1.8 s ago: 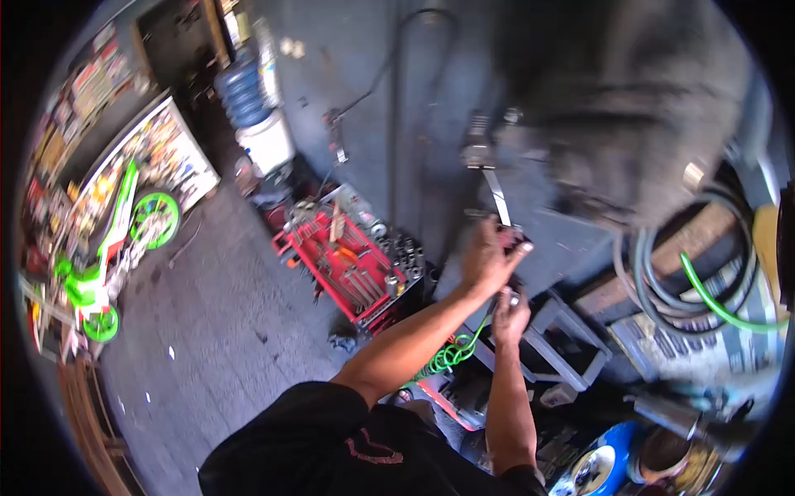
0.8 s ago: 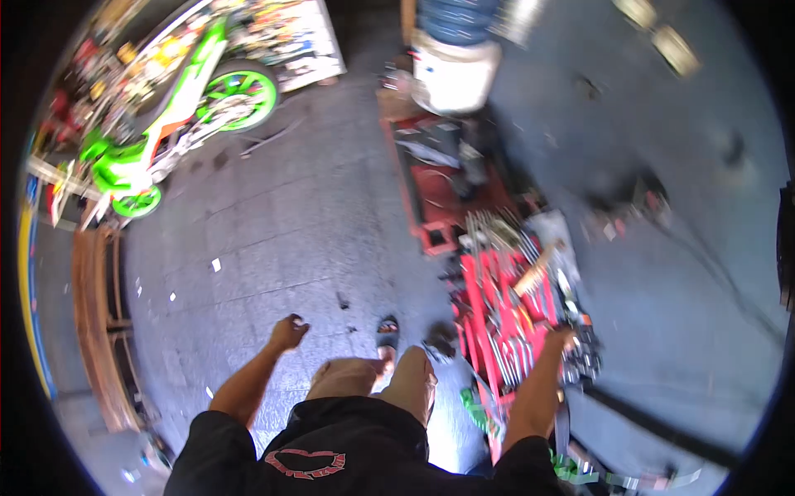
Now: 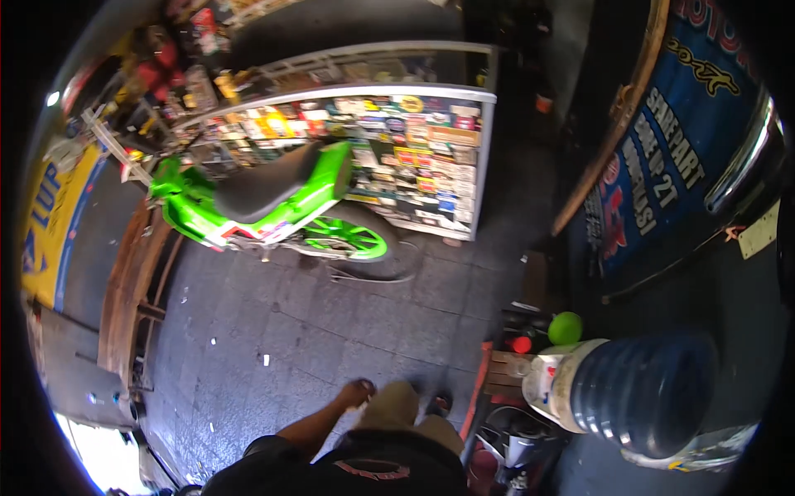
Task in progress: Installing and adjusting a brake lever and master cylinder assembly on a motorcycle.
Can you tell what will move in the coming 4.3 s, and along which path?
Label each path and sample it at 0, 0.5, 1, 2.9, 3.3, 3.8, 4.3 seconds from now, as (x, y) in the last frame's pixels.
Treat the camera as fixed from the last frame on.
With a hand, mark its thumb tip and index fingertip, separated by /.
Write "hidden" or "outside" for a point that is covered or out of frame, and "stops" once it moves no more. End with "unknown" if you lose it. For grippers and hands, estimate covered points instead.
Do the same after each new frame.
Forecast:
yellow tin coin-bank can: (227, 87) hidden hidden (198, 125) (181, 125) (188, 129) (196, 133)
left hand: (375, 390)/(372, 390) (411, 252)/(411, 262) (404, 224)/(401, 232) (201, 87)/(198, 92) (194, 92)/(190, 98) (197, 148)/(194, 153) (206, 102)/(197, 105)
right hand: (479, 427)/(478, 428) (555, 260)/(553, 262) (530, 144)/(528, 149) (341, 96)/(342, 99) (341, 123)/(341, 126) (324, 184)/(324, 186) (332, 135)/(330, 137)

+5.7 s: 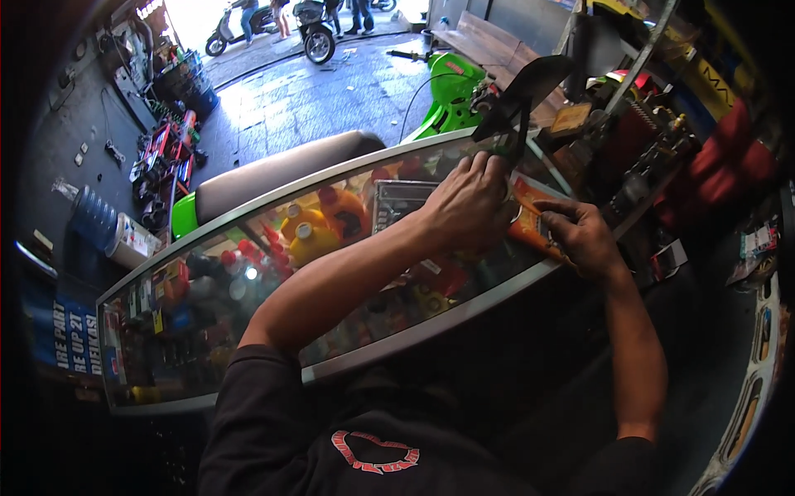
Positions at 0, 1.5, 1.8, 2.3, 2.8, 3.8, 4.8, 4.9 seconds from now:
yellow tin coin-bank can: (494, 198) (461, 252) (470, 253) (464, 255) (454, 239) (466, 308) (324, 267) (302, 275)
orange plastic pry tool: (528, 211) (513, 228) stops
left hand: (512, 205)/(498, 173) (387, 216)/(462, 218) (399, 214)/(470, 220) (404, 222)/(471, 222) (404, 223)/(444, 207) (480, 374)/(395, 197) (263, 269)/(309, 236) (244, 280)/(287, 245)
right hand: (545, 216)/(535, 208) (454, 303)/(520, 214) (459, 306)/(536, 206) (460, 304)/(525, 197) (489, 321)/(489, 278) (478, 378)/(479, 322) (545, 243)/(536, 226) (532, 225)/(523, 213)

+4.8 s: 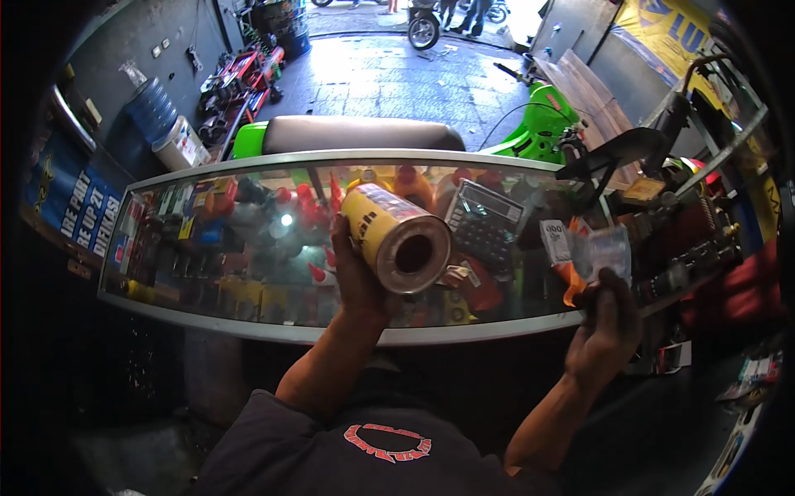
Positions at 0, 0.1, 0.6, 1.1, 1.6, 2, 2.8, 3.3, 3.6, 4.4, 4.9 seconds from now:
yellow tin coin-bank can: (395, 236) (368, 234) (369, 244) (373, 239) (354, 230) (361, 227) (447, 226) (559, 151) (550, 161) (489, 186) hidden
round gold can lid: (408, 266) (408, 266) (408, 266) (408, 266) (408, 266) (439, 238) hidden hidden hidden hidden hidden
blue-grey banknotes: (586, 248) (573, 244) (528, 272) (528, 272) (528, 272) (528, 272) (528, 272) (528, 272) (529, 275) (433, 281) (148, 212)
folded tan banknotes: (458, 274) (458, 274) (436, 264) (401, 249) (362, 232) (374, 229) hidden hidden hidden hidden hidden
left hand: (334, 213)/(391, 200) (308, 217)/(364, 200) (317, 226)/(372, 216) (322, 224)/(380, 211) (303, 224)/(357, 205) (305, 227)/(358, 206) (422, 250)/(387, 216) (571, 178)/(545, 124) (564, 182)/(535, 133) (215, 343)/(203, 327) (90, 329)/(90, 328)
right hand: (602, 290)/(600, 272) (592, 270)/(587, 257) (454, 285)/(456, 257) (406, 264)/(399, 239) (393, 277)/(410, 241) (425, 259)/(436, 234) (515, 221)/(504, 216) (546, 264)/(550, 256) (514, 288)/(537, 273) (462, 278)/(476, 274) (171, 216)/(169, 201)

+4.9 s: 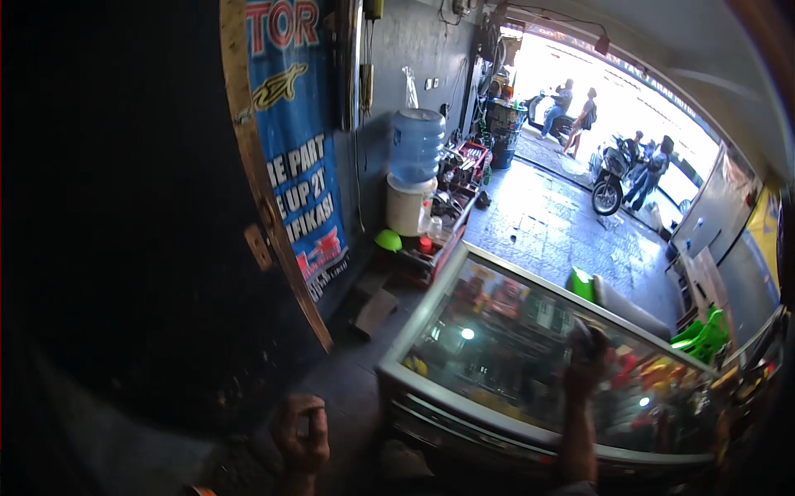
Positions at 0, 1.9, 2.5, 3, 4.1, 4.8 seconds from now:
blue-grey banknotes: (584, 332) hidden hidden (585, 174) (568, 130) (553, 113)
left hand: (325, 408)/(322, 406) (471, 240)/(464, 246) (493, 191)/(490, 194) (519, 170)/(517, 173) (525, 144)/(522, 145) (523, 111)/(523, 113)

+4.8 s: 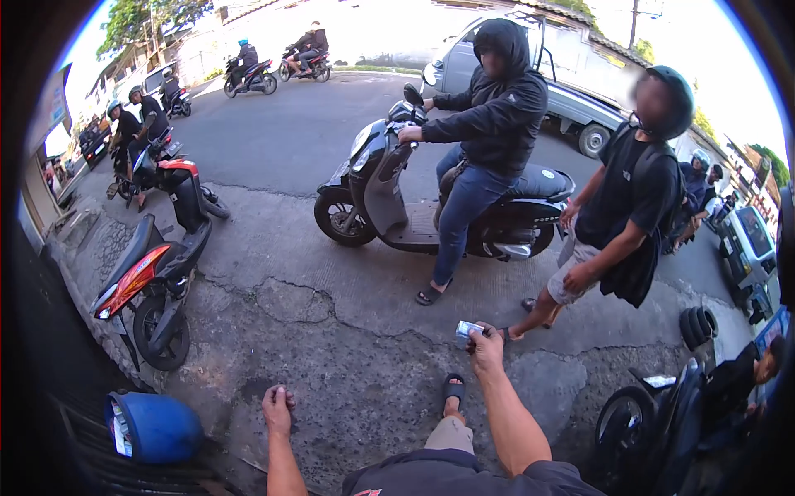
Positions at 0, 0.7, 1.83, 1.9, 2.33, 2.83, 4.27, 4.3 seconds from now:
blue-grey banknotes: (470, 331) (509, 220) (556, 201) (556, 201) hidden hidden hidden hidden
left hand: (282, 391)/(287, 393) (336, 408)/(344, 417) (328, 405)/(328, 413) (325, 396)/(325, 405) (370, 350)/(364, 357) (498, 426)/(492, 435) unknown
right hand: (468, 329)/(474, 322) (510, 226)/(510, 229) (530, 284)/(526, 290) (523, 314)/(520, 321) (536, 451)/(535, 451) outside unknown

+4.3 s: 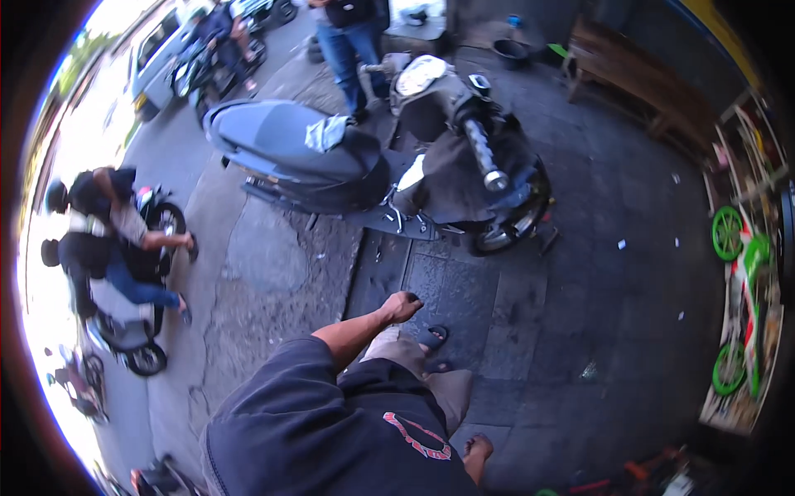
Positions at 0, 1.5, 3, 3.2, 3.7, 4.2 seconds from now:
silver brake lever: (395, 217) (395, 217) (395, 217) (395, 217) (415, 220) (399, 229)
small metal pivot bolt: hidden (410, 218) (376, 242) (384, 239) (391, 266) hidden
left hand: (427, 303)/(422, 306) (398, 345)/(404, 348) (376, 243)/(377, 241) (383, 244)/(386, 242) (389, 263)/(392, 263) (387, 247)/(388, 246)
right hand: (477, 439)/(481, 435) (409, 221)/(413, 216) (375, 240)/(379, 239) (386, 239)/(388, 241) (418, 228)/(427, 234) (408, 246)/(416, 248)

